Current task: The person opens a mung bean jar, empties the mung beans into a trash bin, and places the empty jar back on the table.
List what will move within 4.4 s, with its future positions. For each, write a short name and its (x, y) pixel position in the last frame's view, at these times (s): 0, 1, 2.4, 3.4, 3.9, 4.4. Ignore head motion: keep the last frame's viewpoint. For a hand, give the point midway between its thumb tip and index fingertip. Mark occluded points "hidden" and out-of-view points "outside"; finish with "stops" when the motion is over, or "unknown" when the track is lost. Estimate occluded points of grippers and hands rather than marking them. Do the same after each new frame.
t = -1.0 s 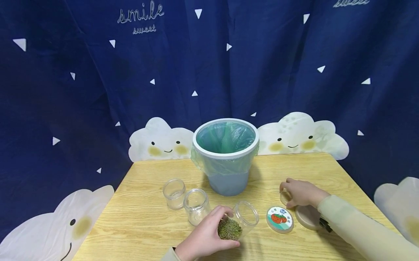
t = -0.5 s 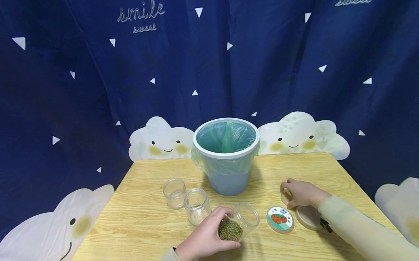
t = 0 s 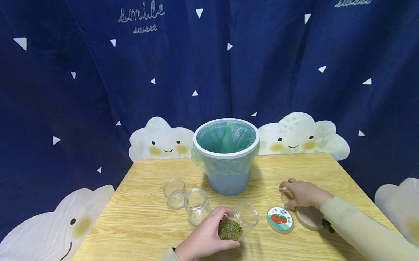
tall clear plastic mung bean jar: (238, 222) (236, 219) (239, 221) (214, 190) (198, 157) (193, 142)
left hand: (239, 229) (239, 226) (241, 228) (215, 194) (199, 163) (194, 146)
right hand: (283, 199) (272, 157) (258, 148) stops

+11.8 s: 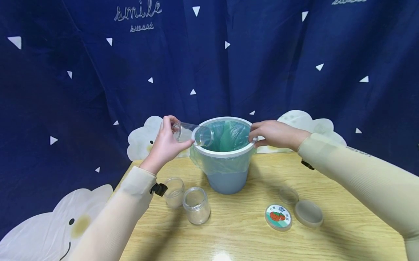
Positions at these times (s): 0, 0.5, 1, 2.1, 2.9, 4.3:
tall clear plastic mung bean jar: (194, 134) (195, 133) (199, 132) (206, 131) (206, 128) (199, 137)
left hand: (187, 132) (191, 129) (197, 126) (207, 121) (203, 127) (200, 143)
right hand: (255, 147) (255, 146) (255, 147) (254, 146) (254, 146) (276, 159)

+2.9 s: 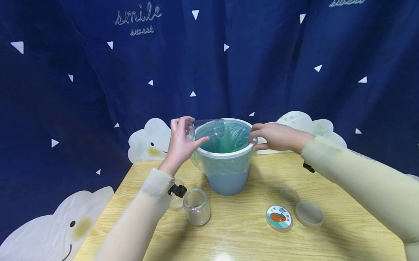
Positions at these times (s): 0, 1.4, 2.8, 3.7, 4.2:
tall clear plastic mung bean jar: (206, 130) (199, 138) (219, 183) (225, 205) (226, 214)
left hand: (203, 129) (200, 144) (223, 189) (230, 211) (231, 219)
right hand: (253, 147) (275, 159) (280, 185) (279, 196) (278, 200)

